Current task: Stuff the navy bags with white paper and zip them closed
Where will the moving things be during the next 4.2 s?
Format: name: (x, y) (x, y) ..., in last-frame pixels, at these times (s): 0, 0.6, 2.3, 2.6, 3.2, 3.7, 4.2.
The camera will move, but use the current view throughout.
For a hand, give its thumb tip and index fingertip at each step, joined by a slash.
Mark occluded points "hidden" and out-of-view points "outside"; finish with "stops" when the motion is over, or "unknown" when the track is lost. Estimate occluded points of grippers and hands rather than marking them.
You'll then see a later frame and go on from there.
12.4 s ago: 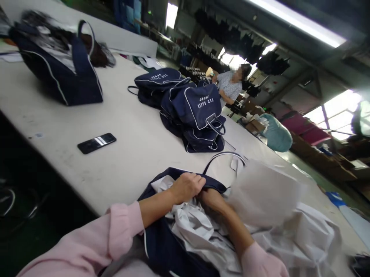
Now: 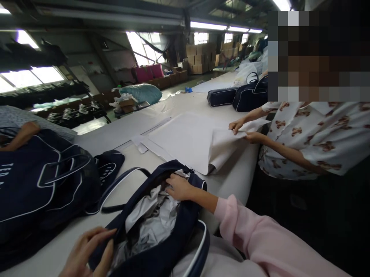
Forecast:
navy sports bag with white piping: (153, 223) (152, 219) (150, 216) (150, 224) (145, 231) (145, 228) (142, 244)
crumpled white stuffing paper: (150, 221) (167, 203) (148, 228) (123, 230) (120, 235) (97, 258) hidden
right hand: (165, 190)/(166, 185) (187, 164)/(190, 163) (168, 191)/(175, 193) (164, 185)/(170, 192) (177, 196)/(169, 176) (156, 199)/(161, 195) (154, 206)/(158, 207)

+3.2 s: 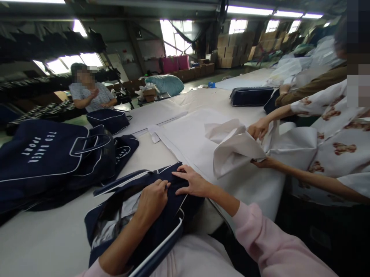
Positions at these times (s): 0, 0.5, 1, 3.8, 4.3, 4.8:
navy sports bag with white piping: (142, 219) (141, 216) (136, 231) (129, 190) (131, 183) (135, 184)
crumpled white stuffing paper: (119, 217) (96, 232) hidden hidden hidden hidden
left hand: (167, 184)/(167, 185) (146, 189)/(146, 198) (123, 214)/(124, 222) unknown
right hand: (177, 195)/(173, 173) (156, 193)/(161, 189) (151, 200)/(155, 201) (114, 59)/(123, 83) (139, 165)/(144, 157) (150, 164)/(155, 154)

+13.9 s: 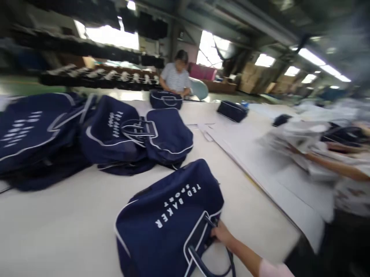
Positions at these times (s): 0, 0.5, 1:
flat navy sports bag: hidden (185, 218) (229, 198)

